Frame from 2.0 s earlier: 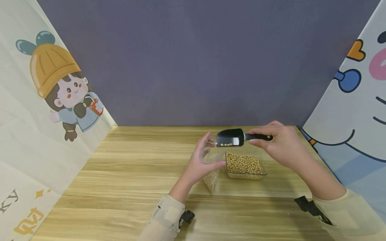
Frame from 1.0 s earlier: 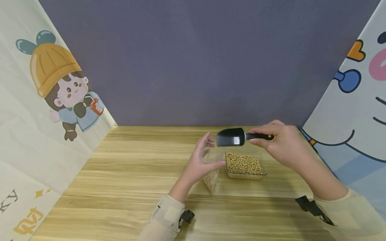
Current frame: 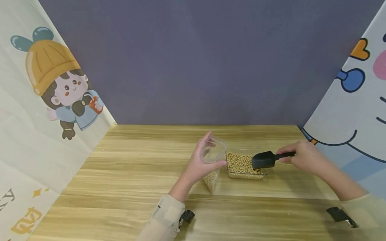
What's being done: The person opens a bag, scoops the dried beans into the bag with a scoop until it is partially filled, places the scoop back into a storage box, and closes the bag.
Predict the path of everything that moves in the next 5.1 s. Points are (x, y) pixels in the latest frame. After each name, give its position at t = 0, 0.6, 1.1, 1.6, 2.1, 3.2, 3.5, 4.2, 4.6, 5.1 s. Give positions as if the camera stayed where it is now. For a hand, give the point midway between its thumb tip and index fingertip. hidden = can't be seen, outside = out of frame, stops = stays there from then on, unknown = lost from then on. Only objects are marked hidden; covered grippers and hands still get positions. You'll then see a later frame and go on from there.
black plastic scoop: (270, 159) (266, 163) (259, 165) (250, 165) (249, 166) (253, 141) (250, 137) (248, 138) (246, 138) (244, 139)
right hand: (281, 158) (277, 163) (269, 166) (259, 168) (258, 169) (267, 146) (264, 139) (262, 140) (259, 139) (258, 140)

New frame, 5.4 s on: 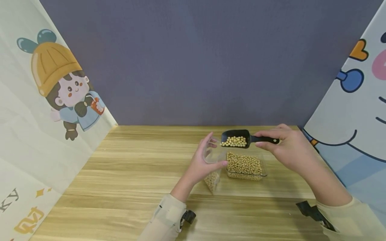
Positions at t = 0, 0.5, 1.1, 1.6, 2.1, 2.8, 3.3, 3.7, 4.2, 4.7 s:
black plastic scoop: (245, 139) (244, 139) (243, 139) (243, 139) (243, 139) (243, 139) (243, 139) (258, 138) (272, 158) (269, 156)
right hand: (258, 140) (257, 139) (256, 139) (256, 139) (256, 139) (256, 139) (256, 139) (271, 140) (284, 158) (277, 155)

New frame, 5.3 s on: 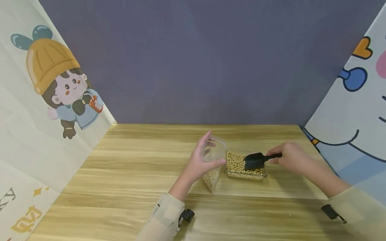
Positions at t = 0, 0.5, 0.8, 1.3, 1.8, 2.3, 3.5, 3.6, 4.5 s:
black plastic scoop: (260, 160) (252, 162) (249, 163) (249, 164) (256, 160) (257, 150) (241, 146) stops
right hand: (271, 160) (260, 163) (257, 165) (257, 165) (266, 162) (269, 152) (253, 148) stops

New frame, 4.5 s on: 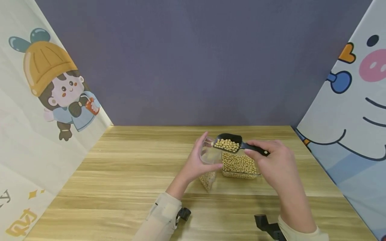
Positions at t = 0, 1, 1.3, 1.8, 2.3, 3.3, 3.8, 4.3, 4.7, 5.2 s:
black plastic scoop: (236, 145) (236, 145) (236, 145) (236, 145) (236, 145) (236, 145) (235, 144) (238, 144) (258, 142) (264, 153)
right hand: (248, 146) (249, 147) (249, 147) (249, 146) (249, 147) (248, 147) (247, 147) (251, 146) (270, 143) (274, 152)

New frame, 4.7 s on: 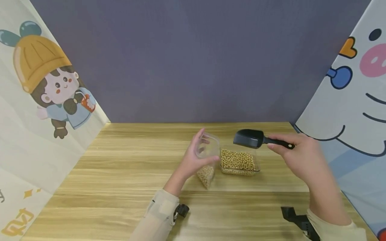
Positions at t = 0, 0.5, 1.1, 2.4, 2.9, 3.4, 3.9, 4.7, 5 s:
black plastic scoop: (258, 139) (263, 150) (260, 157) (243, 161) (244, 159) (248, 150) (245, 128) (237, 130) (237, 131)
right hand: (270, 141) (274, 149) (269, 155) (250, 163) (253, 160) (258, 151) (256, 128) (249, 130) (248, 131)

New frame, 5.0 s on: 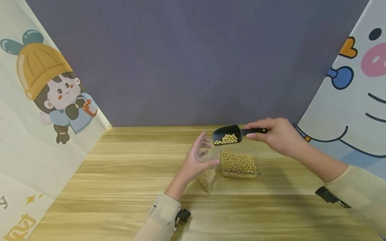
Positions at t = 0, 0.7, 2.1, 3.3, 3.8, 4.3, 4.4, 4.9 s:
black plastic scoop: (236, 134) (236, 134) (242, 131) (257, 154) (252, 157) (247, 158) (245, 159) (242, 161)
right hand: (248, 134) (248, 133) (255, 131) (265, 154) (261, 157) (254, 159) (252, 160) (250, 163)

